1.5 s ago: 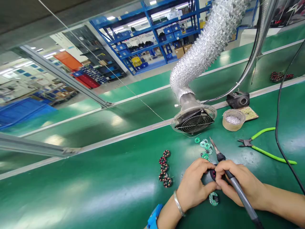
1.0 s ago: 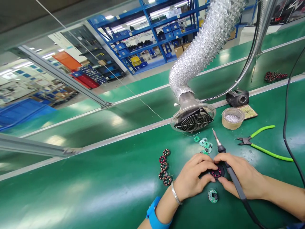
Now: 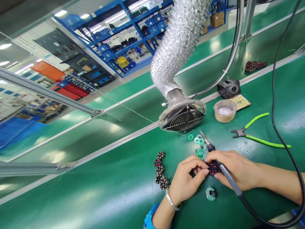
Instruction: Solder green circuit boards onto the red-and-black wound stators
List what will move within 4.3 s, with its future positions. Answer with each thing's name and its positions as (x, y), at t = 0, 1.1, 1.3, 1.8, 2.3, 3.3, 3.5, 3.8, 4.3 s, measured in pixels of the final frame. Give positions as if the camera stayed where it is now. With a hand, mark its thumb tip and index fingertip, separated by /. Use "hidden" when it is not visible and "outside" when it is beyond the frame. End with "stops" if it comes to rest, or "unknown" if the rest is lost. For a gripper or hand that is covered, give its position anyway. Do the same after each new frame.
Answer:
red-and-black wound stator: (213, 169) (212, 169) (212, 169) hidden hidden (208, 174) (208, 172) (212, 172) (212, 172)
round green circuit board: (200, 153) (199, 154) (201, 154) (204, 158) (206, 167) (208, 173) (208, 172) (212, 170) (212, 170)
left hand: (208, 169)/(208, 171) (195, 155)/(196, 154) (199, 156)/(202, 152) (202, 158)/(198, 154) (206, 165)/(198, 153) (202, 182)/(205, 184) (200, 178)/(202, 175) (213, 175)/(212, 170) (206, 171)/(208, 173)
right hand: (220, 174)/(208, 165) (222, 173)/(208, 162) (223, 168)/(209, 158) (211, 166)/(208, 157) (212, 173)/(206, 168) (215, 178)/(208, 174) (215, 177)/(207, 173) (216, 174)/(206, 170) (217, 175)/(207, 173)

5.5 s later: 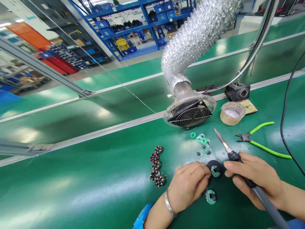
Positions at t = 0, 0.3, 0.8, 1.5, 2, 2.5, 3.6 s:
soldering iron: (250, 181) (264, 198) (259, 198) (236, 179) (234, 181) (237, 184) (255, 194)
right hand: (235, 180)/(224, 168) (247, 194)/(235, 187) (243, 195)/(234, 193) (224, 172)/(213, 168) (221, 173)/(209, 171) (224, 178)/(211, 172) (245, 191)/(230, 189)

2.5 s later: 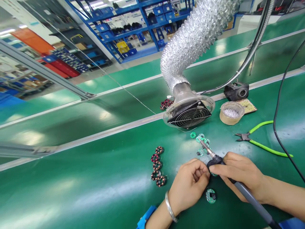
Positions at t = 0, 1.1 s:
soldering iron: (236, 183) (252, 192)
right hand: (224, 176)/(210, 171) (243, 189)/(229, 187)

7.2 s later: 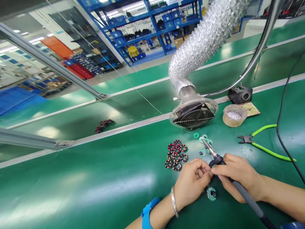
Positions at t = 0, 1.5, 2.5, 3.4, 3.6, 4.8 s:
soldering iron: (234, 181) (248, 184) (233, 173) (231, 176) (232, 176) (243, 162)
red-and-black wound stator: hidden (217, 170) (216, 171) (215, 172) (209, 170) (169, 160)
round green circuit board: hidden (217, 169) (216, 170) (215, 171) (209, 169) (169, 159)
stator with green circuit board: (212, 194) (212, 194) (212, 194) (212, 194) (212, 194) (160, 160)
left hand: (211, 173)/(210, 175) (208, 175)/(210, 179) (207, 176)/(211, 178) (209, 175)/(213, 170) (214, 178)/(220, 175) (174, 166)/(175, 156)
right hand: (222, 175)/(213, 173) (238, 178)/(228, 181) (222, 173)/(216, 167) (221, 174)/(212, 169) (222, 174)/(213, 169) (235, 161)/(224, 154)

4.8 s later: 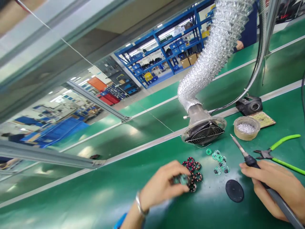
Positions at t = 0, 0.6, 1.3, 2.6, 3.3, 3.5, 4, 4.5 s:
soldering iron: (264, 183) (258, 177) (253, 188) (261, 204) (260, 183) (257, 195) (254, 202) (258, 190)
red-and-black wound stator: (184, 181) (119, 161) stops
round green circuit board: (184, 180) (119, 161) stops
stator with green circuit board: (176, 181) (119, 161) stops
red-and-black wound stator: (193, 187) (193, 187) (219, 196) (232, 195) stops
round green circuit board: (217, 170) (217, 170) (217, 170) (217, 170) (215, 174) (225, 185) (228, 189) (234, 180)
left hand: (189, 186)/(190, 175) (172, 141)/(171, 140) (222, 202)/(222, 200) (232, 199)/(234, 192) (218, 177)/(218, 174) (224, 182)/(219, 182) (229, 186)/(220, 183) (224, 188)/(224, 184)
right hand: (255, 181)/(240, 173) (251, 179)/(236, 173) (244, 181)/(232, 178) (244, 200)/(239, 199) (243, 182)/(239, 173) (238, 189)/(234, 183) (238, 192)/(230, 188) (244, 186)/(233, 179)

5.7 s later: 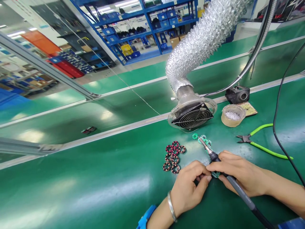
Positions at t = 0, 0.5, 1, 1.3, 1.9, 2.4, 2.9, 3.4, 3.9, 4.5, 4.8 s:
soldering iron: (229, 177) (230, 177) (230, 176) (232, 176) (234, 184) (252, 180) (262, 203) (259, 200) (260, 198) (249, 180) (232, 178)
right hand: (222, 177)/(207, 172) (224, 177)/(209, 171) (223, 174)/(209, 168) (223, 175)/(211, 170) (224, 180)/(211, 175) (240, 178)/(226, 168) (249, 195)/(237, 192) (248, 196)/(237, 193) (249, 194)/(239, 192) (236, 177)/(224, 168) (221, 172)/(210, 168)

